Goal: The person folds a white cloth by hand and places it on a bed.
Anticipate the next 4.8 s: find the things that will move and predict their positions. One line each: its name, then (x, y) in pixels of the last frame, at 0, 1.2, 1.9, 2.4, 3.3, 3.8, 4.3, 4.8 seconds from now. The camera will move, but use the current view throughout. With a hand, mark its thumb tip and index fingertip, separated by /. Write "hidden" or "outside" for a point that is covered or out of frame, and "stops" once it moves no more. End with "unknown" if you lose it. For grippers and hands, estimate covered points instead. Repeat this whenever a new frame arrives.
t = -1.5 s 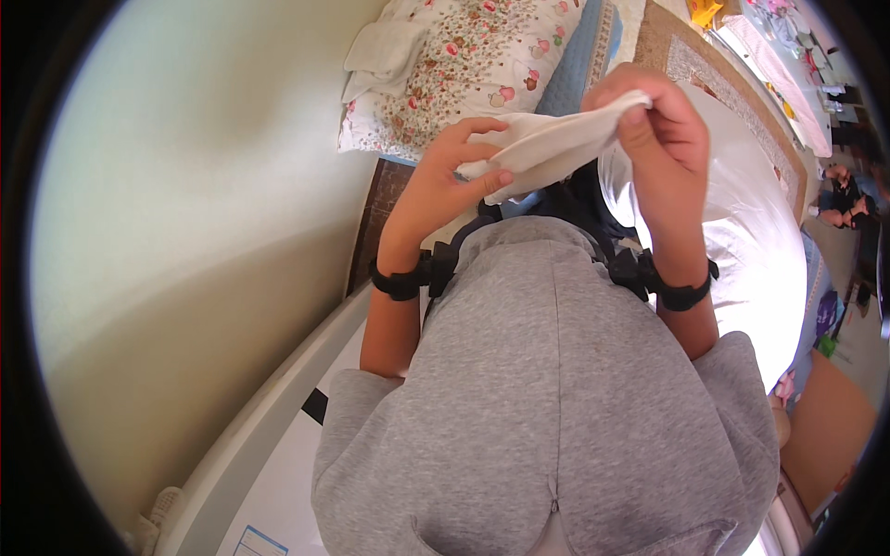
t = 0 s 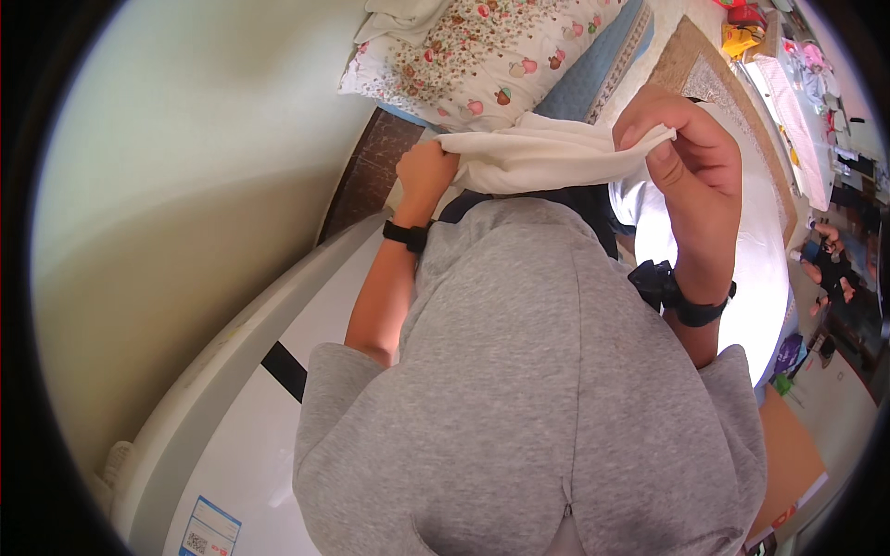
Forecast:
plain white shirt: (545, 156) (553, 146) (517, 35) outside (513, 94) outside hidden (485, 53)
left hand: (461, 151)/(443, 153) (300, 172)/(305, 168) unknown
right hand: (656, 142)/(632, 134) (786, 140)/(771, 121) unknown

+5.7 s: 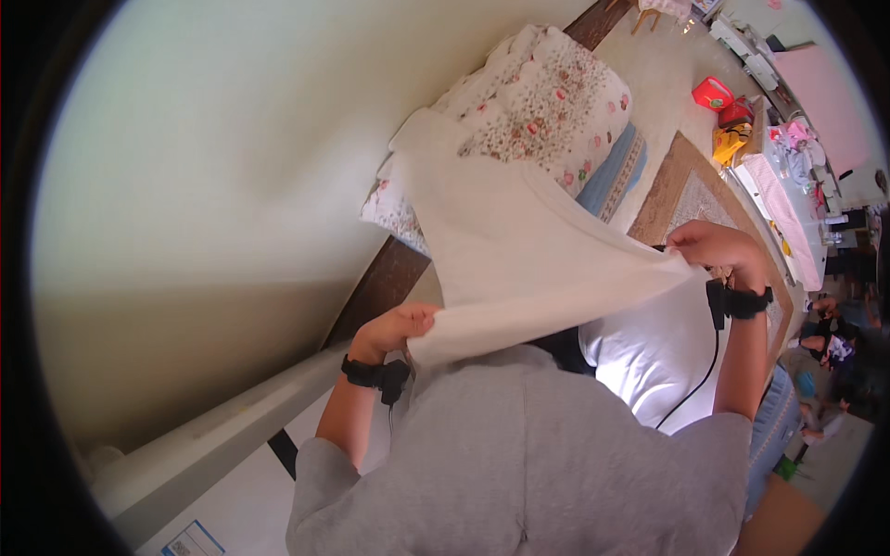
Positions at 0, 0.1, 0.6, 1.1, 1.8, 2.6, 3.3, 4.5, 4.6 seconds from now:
plain white shirt: (515, 250) (515, 231) (479, 214) (477, 212) (439, 204) (499, 297) (528, 147) (613, 221) (616, 220)
left hand: (427, 320)/(442, 328) (434, 270)/(441, 278) (413, 193)/(409, 192) (417, 191)/(416, 188) (347, 238)/(350, 232) (391, 296)/(397, 286) (438, 208)/(446, 197) (573, 248)/(576, 231) (574, 247)/(578, 231)
right hand: (671, 249)/(678, 258) (653, 221)/(661, 229) (533, 174)/(540, 178) (521, 194)/(526, 180) (505, 180)/(505, 159) (566, 270)/(567, 261) (599, 202)/(594, 191) (590, 246)/(591, 233) (594, 246)/(595, 232)

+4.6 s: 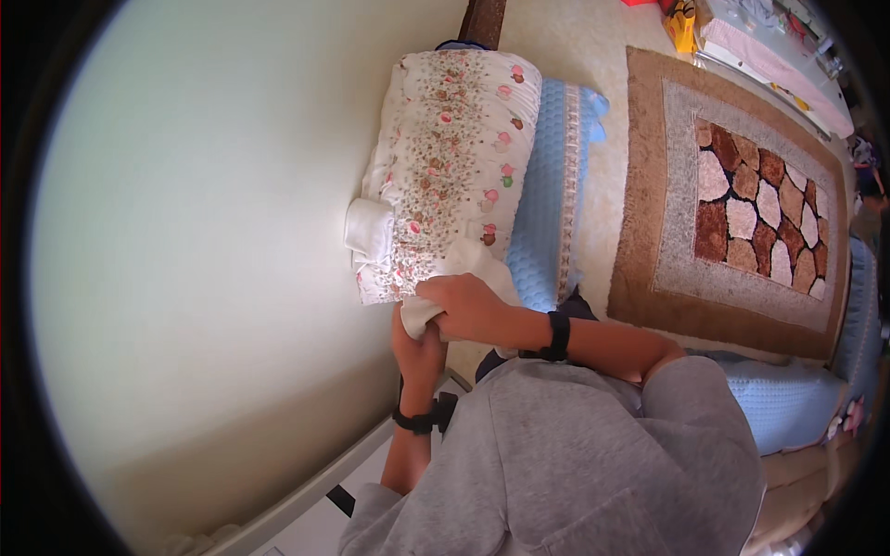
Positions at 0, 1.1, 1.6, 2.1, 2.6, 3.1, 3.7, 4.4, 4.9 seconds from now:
plain white shirt: (466, 268) (478, 291) (483, 340) (496, 310) (483, 346) (498, 333) (369, 132) (464, 252) (466, 239)
left hand: (431, 318)/(424, 305) (441, 350)/(436, 316) (483, 377)/(466, 325) (479, 357)/(472, 341) (469, 387)/(468, 371) (442, 365)/(447, 345) (336, 221)/(329, 213) (463, 321)/(459, 313) (415, 254)/(407, 248)
right hand: (437, 315)/(432, 303) (514, 280)/(493, 276) (499, 324)/(486, 314) (490, 359)/(488, 340) (563, 341)/(554, 334) (554, 297)/(545, 279) (459, 105)/(427, 99) (543, 243)/(532, 231) (498, 193)/(513, 172)

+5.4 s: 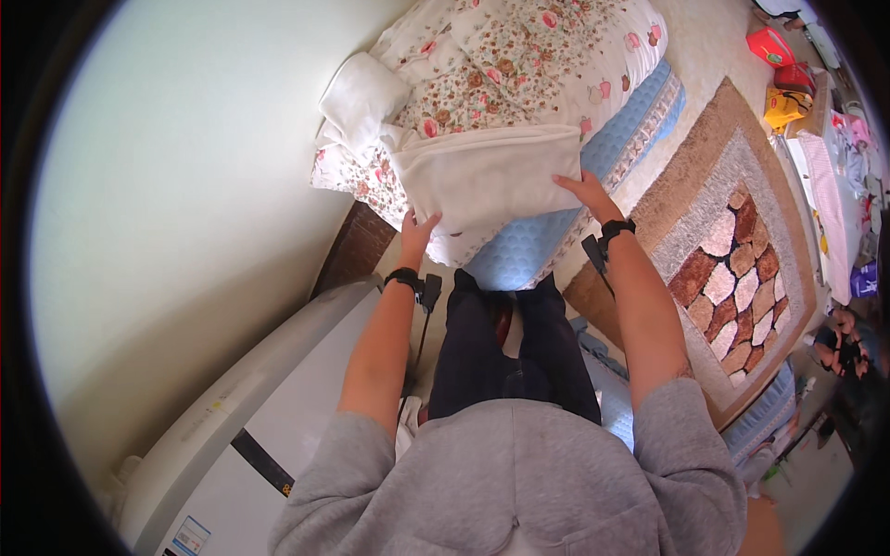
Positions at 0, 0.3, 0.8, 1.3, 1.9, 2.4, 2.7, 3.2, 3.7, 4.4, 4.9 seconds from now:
plain white shirt: (487, 177) (492, 185) (497, 256) (428, 242) (415, 286) (256, 82) (377, 93) (350, 102) stops
white flower-patterned garment: hidden hidden hidden hidden hidden hidden hidden hidden (585, 420) (586, 415) (586, 441)
left hand: (439, 214)/(419, 210) (435, 218)/(432, 206) (444, 268)/(438, 240) (429, 285)/(431, 249) (379, 325)/(394, 285) (250, 177)/(224, 136) (365, 139)/(364, 129) (352, 153)/(341, 132) (339, 123)/(334, 110) (347, 211)/(342, 227) (373, 276)/(370, 292)
right hand: (554, 176)/(559, 167) (559, 195)/(565, 188) (556, 243)/(566, 217) (437, 303)/(446, 253) (449, 285)/(459, 260) (280, 119)/(311, 53) (397, 111)/(426, 97) (579, 329)/(579, 328) (529, 416)/(524, 416) (579, 421)/(588, 438) (583, 446)/(586, 449)

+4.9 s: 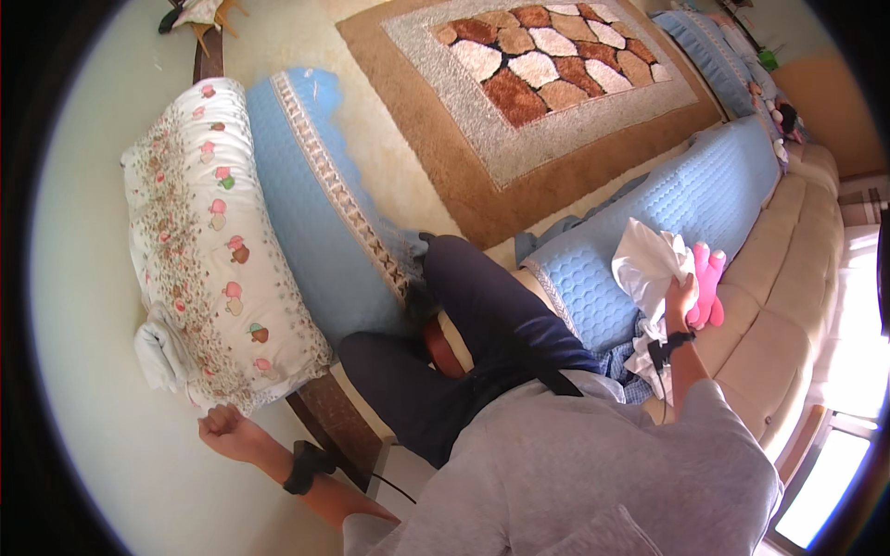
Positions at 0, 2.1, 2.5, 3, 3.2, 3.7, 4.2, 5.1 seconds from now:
white flower-patterned garment: (649, 264) (194, 11) (226, 27) (120, 161) (86, 227) (84, 299) (132, 222) (182, 173)
left hand: (201, 419)/(218, 435) (218, 41)/(228, 37) (242, 59)/(236, 58) (147, 154)/(157, 93) (76, 204)/(84, 122) (125, 311)/(116, 189) (207, 357)/(225, 338) (266, 436)/(277, 414)
right hand: (671, 273)/(678, 269) outside/(234, 7) (283, 34)/(277, 44) (231, 133)/(253, 124) (202, 176)/(219, 165) (207, 207)/(215, 206) (299, 15)/(290, 26) outside

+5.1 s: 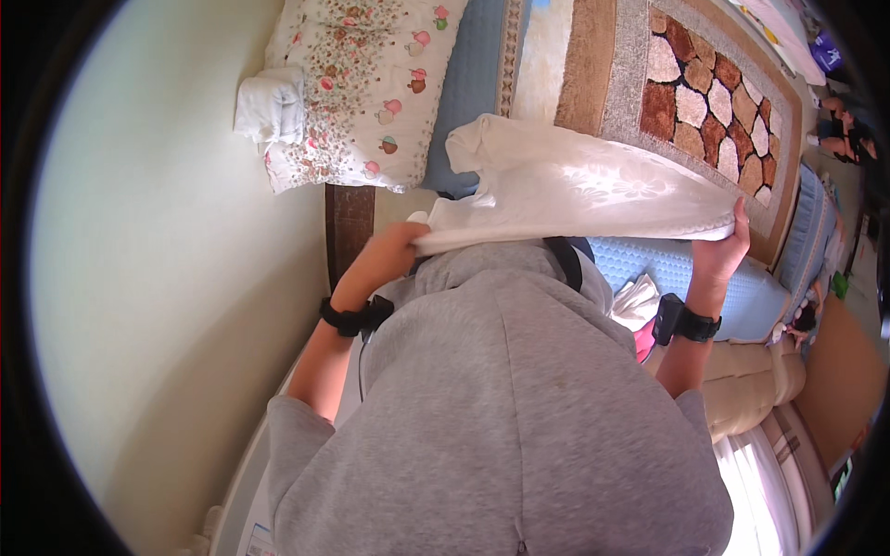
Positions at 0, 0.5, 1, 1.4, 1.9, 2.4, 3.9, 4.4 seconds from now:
white flower-patterned garment: (570, 188) (470, 33) outside (415, 166) (480, 289) (501, 250) (340, 249) (431, 221)

